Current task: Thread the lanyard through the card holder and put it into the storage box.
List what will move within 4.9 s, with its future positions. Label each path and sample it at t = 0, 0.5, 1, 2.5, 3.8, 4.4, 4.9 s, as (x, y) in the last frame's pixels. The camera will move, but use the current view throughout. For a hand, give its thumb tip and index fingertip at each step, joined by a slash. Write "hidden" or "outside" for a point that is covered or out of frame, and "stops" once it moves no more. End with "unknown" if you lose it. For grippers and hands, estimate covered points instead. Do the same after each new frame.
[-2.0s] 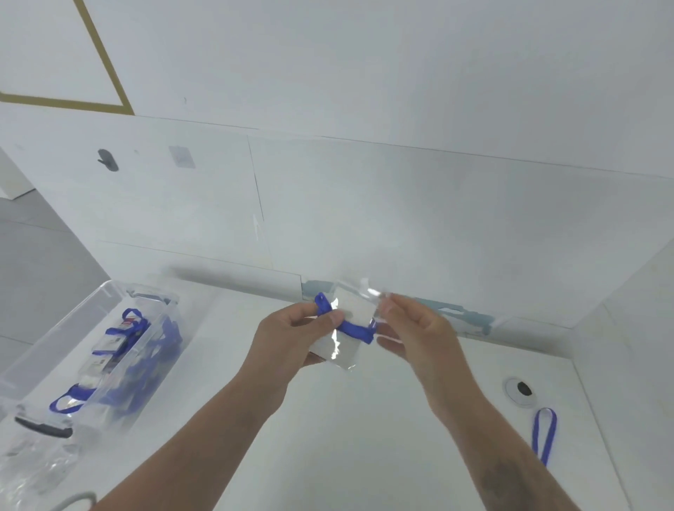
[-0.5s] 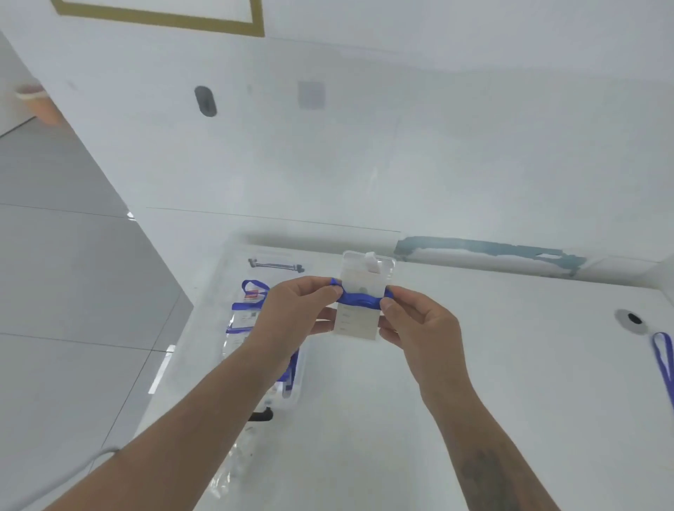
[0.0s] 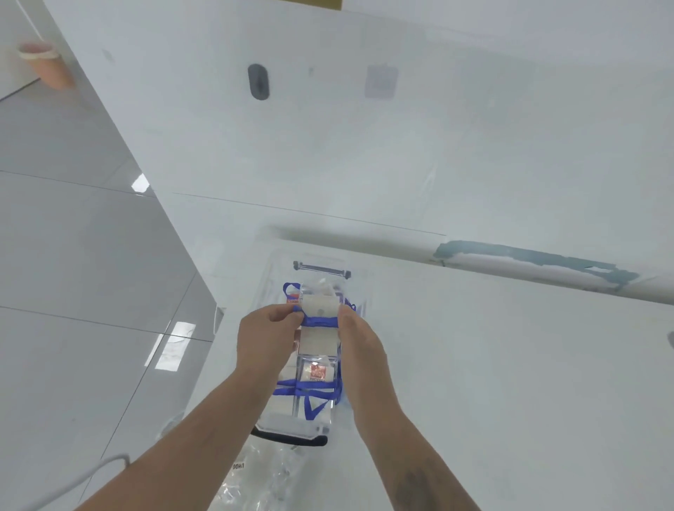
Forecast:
left hand: (297, 314)/(304, 308) (307, 306)/(311, 315) (309, 302)/(304, 291) outside outside outside outside
right hand: (337, 311)/(318, 321) (331, 277)/(323, 296) (330, 275)/(317, 290) outside outside outside outside

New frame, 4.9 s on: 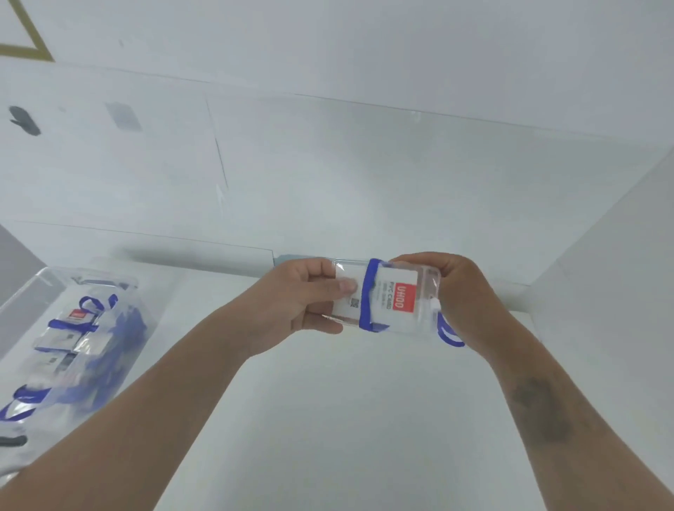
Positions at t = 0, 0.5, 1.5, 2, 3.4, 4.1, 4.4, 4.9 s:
clear card holder with red logo and blue lanyard: (383, 295) (319, 327) (253, 339) (215, 309) (35, 306) outside (4, 354) (19, 377)
left hand: (356, 285)/(349, 283) (309, 307)/(304, 308) (255, 319)/(274, 316) (225, 317)/(233, 317) (56, 291)/(66, 291) (13, 318)/(24, 320) (29, 315)/(46, 342) (33, 325)/(50, 347)
right hand: (395, 276)/(388, 273) (338, 299)/(328, 299) (261, 299)/(286, 302) (221, 293)/(233, 295) (74, 302)/(60, 296) (14, 306)/outside (21, 319)/(10, 335) (30, 335)/(41, 357)

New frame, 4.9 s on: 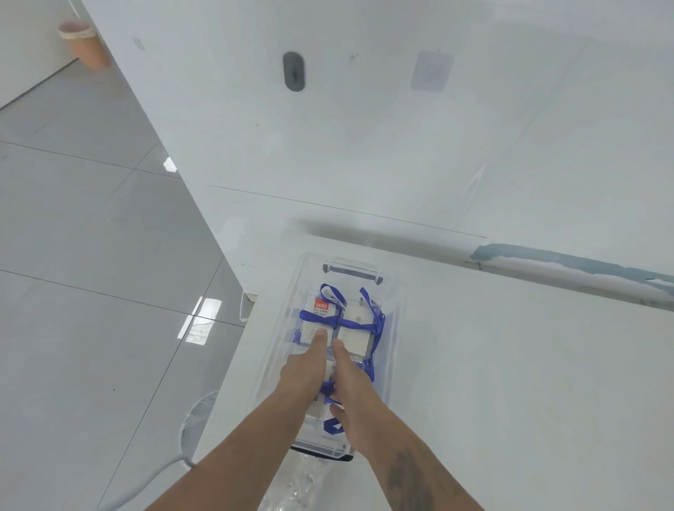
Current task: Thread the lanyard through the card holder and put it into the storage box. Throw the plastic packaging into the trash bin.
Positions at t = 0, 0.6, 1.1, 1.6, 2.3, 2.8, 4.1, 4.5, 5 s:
clear card holder with red logo and blue lanyard: (326, 385) (316, 390) (305, 390) stops
clear plastic wrapper with barcode: (260, 475) (260, 475) (260, 475) (260, 475) (260, 475) (260, 475) (170, 498) (77, 464) (64, 463)
crumpled clear plastic wrapper: (301, 486) (301, 486) (301, 486) (301, 486) (301, 486) (301, 486) outside (151, 493) (114, 479)
left hand: (321, 325)/(319, 344) (319, 326)/(316, 341) (318, 301)/(325, 314) (295, 318)/(288, 278) outside/(234, 486) (253, 475)/(231, 448) (185, 504)/(184, 471) (84, 476)/(86, 436) (72, 470)/(72, 445)
right hand: (330, 340)/(327, 359) (329, 340)/(336, 360) (351, 335)/(347, 350) (462, 381)/(458, 345) outside outside/(337, 485) outside (125, 510)/(167, 481) (87, 497)/(120, 473)

